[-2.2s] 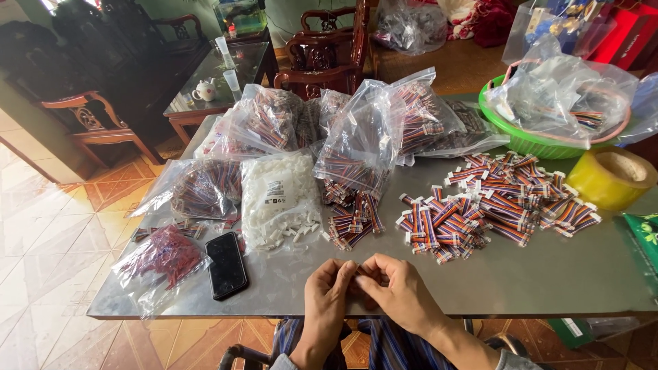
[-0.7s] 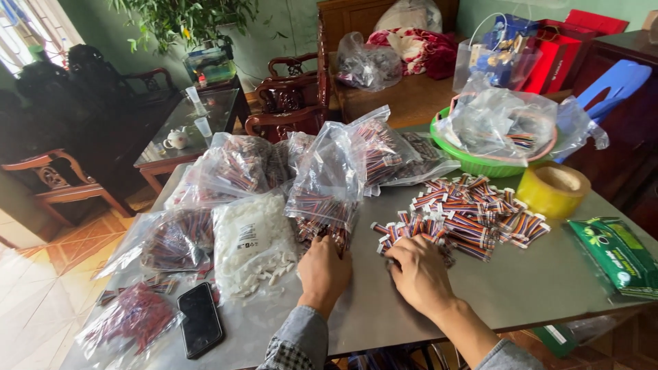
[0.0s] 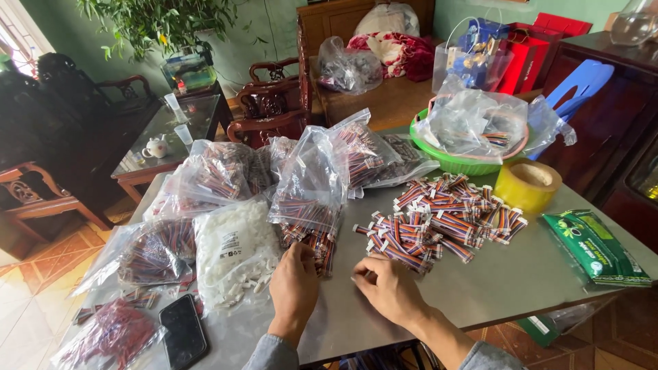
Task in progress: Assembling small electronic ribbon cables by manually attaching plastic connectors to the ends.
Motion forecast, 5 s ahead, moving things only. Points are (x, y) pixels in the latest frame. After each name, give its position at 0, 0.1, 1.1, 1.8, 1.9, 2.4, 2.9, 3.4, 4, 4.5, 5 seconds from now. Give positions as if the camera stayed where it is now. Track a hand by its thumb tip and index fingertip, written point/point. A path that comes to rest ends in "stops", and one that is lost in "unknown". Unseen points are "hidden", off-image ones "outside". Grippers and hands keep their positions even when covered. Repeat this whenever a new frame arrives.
striped ribbon cable: hidden (312, 259) (332, 272) (325, 322) (323, 328) (330, 340) (314, 318) (330, 294) (328, 303) (324, 309) (327, 310)
white plastic connector: hidden hidden hidden hidden hidden hidden hidden (264, 293) (302, 301) (312, 305) (316, 311)
left hand: (308, 256)/(313, 256) (312, 263)/(309, 258) (335, 295)/(325, 276) (319, 324)/(315, 303) (314, 314)/(318, 310) (326, 316)/(320, 324) (313, 305)/(308, 320) (277, 290)/(273, 284) (299, 301)/(306, 298) (307, 304)/(315, 297) (311, 309)/(319, 301)
right hand: (355, 277)/(358, 277) (339, 278)/(344, 285) (330, 293)/(329, 298) (317, 321)/(319, 325) (313, 328)/(315, 332) (314, 331)/(319, 338) (308, 319)/(305, 319) (331, 299)/(329, 305) (327, 304)/(325, 312) (323, 311)/(323, 321) (326, 312)/(331, 325)

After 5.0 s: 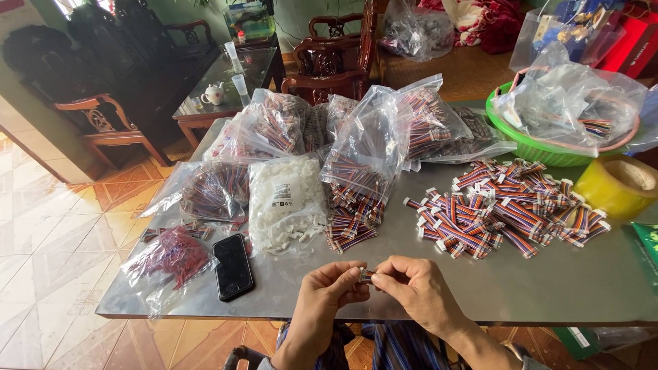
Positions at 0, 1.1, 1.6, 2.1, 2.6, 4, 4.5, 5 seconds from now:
striped ribbon cable: (374, 275) (376, 277) (377, 278) (370, 279) (364, 283) (425, 239) stops
striped ribbon cable: hidden hidden hidden hidden hidden (360, 240) (372, 248) (375, 280)
white plastic connector: (363, 274) (364, 276) (363, 276) (358, 274) hidden (410, 225) stops
left hand: (359, 271)/(366, 266) (362, 277)/(369, 270) (361, 276)/(368, 268) (354, 269)/(359, 281) (358, 274)/(363, 286) (344, 250)/(354, 247) (370, 270)/(358, 246) (369, 282)/(363, 260)
right hand: (374, 277)/(377, 290) (374, 278)/(372, 284) (369, 284)/(372, 294) (360, 286)/(362, 283) (364, 279)/(364, 289) (404, 249)/(410, 251) (366, 269)/(364, 269) (368, 271)/(371, 276)

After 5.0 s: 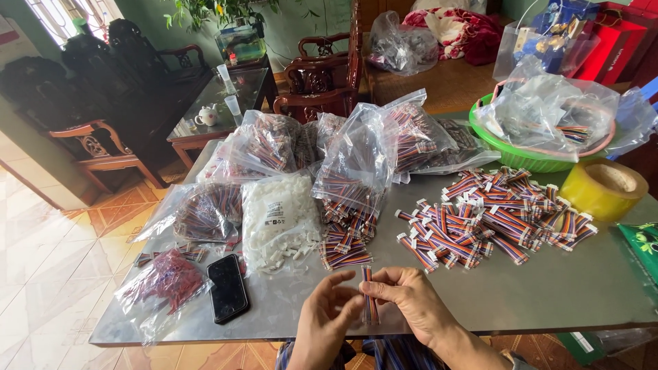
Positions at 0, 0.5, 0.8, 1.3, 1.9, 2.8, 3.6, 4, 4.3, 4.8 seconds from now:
striped ribbon cable: (369, 295) (358, 294) (363, 283) (370, 280) (366, 283) (367, 285) (370, 289) (369, 290) (371, 290) (361, 292)
white plastic connector: hidden hidden hidden hidden (348, 277) (355, 282) (357, 290) (359, 289) (358, 289) (353, 290)
left hand: (362, 297)/(356, 274) (352, 281)/(353, 285) (345, 275)/(344, 270) (298, 251)/(294, 250) (347, 277)/(350, 271) (351, 280)/(361, 271) (355, 292)/(363, 282) (356, 292)/(364, 283) (355, 292)/(364, 283) (350, 280)/(359, 296)
right hand: (362, 286)/(365, 290) (352, 293)/(352, 303) (363, 288)/(359, 291) (369, 282)/(372, 293) (368, 284)/(365, 293) (367, 287)/(369, 298) (370, 292)/(371, 301) (367, 291)/(368, 299) (364, 296)/(370, 305) (358, 293)/(361, 301)

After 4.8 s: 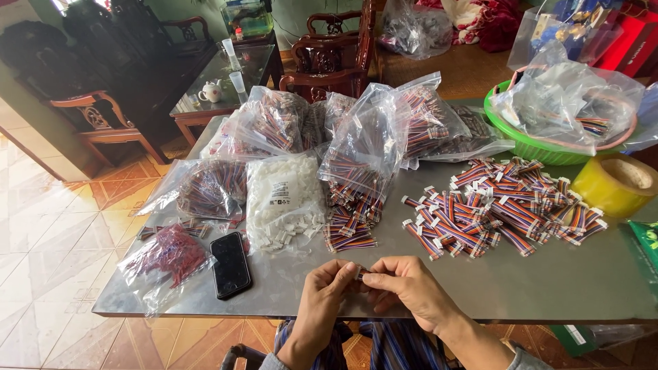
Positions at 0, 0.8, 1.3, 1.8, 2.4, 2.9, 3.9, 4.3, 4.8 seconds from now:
striped ribbon cable: (367, 275) (363, 280) (364, 278) (375, 268) (431, 231) (438, 250) stops
striped ribbon cable: hidden hidden hidden hidden (339, 246) (369, 239) (366, 278) (379, 259) (377, 262)
white plastic connector: (359, 272) hidden hidden (366, 264) (422, 222) (419, 231) stops
left hand: (355, 262)/(364, 279) (359, 268)/(363, 282) (358, 264)/(359, 281) (358, 263)/(356, 268) (331, 243)/(341, 246) (371, 260)/(357, 245) (365, 265)/(364, 272) (319, 236)/(314, 224) (322, 248)/(320, 243)
right hand: (362, 276)/(365, 284) (363, 274)/(364, 285) (358, 276)/(356, 286) (368, 276)/(370, 285) (417, 236)/(425, 223) (363, 262)/(361, 264) (361, 276)/(372, 293) (377, 261)/(376, 269) (375, 265)/(379, 275)

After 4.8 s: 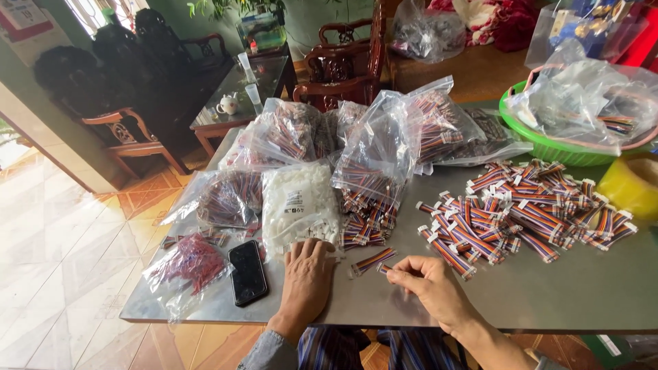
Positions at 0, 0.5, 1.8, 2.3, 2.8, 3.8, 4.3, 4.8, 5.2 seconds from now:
striped ribbon cable: (390, 271) (394, 272) (385, 281) (386, 281) (391, 283) (387, 284) (380, 283) (379, 287) (383, 283)
left hand: (335, 257)/(332, 252) (360, 280)/(347, 274) (366, 271)/(372, 266) (370, 273)/(377, 271) (374, 286)/(379, 275) (372, 282)/(381, 277) (369, 274)/(374, 286) (375, 280)/(376, 294) (371, 274)/(366, 293)
right hand: (388, 274)/(392, 284) (391, 274)/(395, 283) (384, 282)/(382, 291) (385, 281)/(387, 291) (385, 284)/(390, 297) (380, 290)/(382, 297) (376, 291)/(374, 294) stops

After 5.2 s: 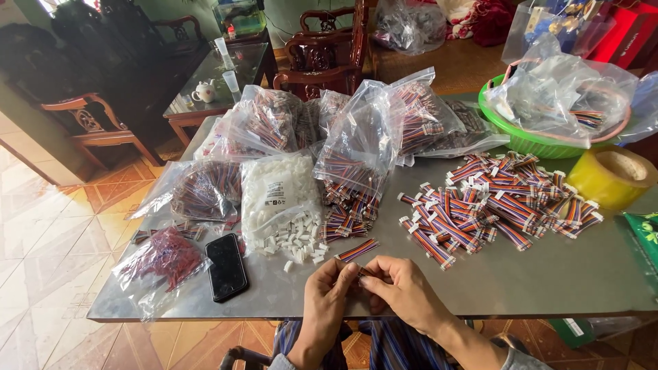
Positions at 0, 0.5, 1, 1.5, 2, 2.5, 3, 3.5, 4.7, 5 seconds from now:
striped ribbon cable: (367, 273) (425, 233) (430, 244) stops
striped ribbon cable: (357, 250) (363, 250) (377, 243) (370, 265) (367, 286) (369, 294) (367, 296) (361, 279) (376, 261) (373, 263)
white plastic connector: (360, 270) (412, 224) hidden hidden hidden hidden hidden hidden hidden hidden
white plastic connector: hidden hidden hidden hidden hidden hidden hidden hidden (342, 263) (356, 258)
left hand: (355, 264)/(350, 284) (346, 269)/(351, 259) (375, 270)/(359, 238) (370, 287)/(353, 244) (358, 275)/(358, 261) (367, 271)/(359, 279) (363, 269)/(361, 272) (360, 268)/(359, 275) (349, 264)/(349, 261) (352, 258)/(361, 247)
right hand: (360, 279)/(361, 288) (410, 238)/(418, 222) (370, 262)/(364, 264) (360, 274)/(362, 279) (358, 277)/(360, 282) (357, 279)/(359, 289) (355, 278)/(356, 288) (353, 278)/(368, 296) (375, 262)/(379, 274) (373, 265)/(373, 274)

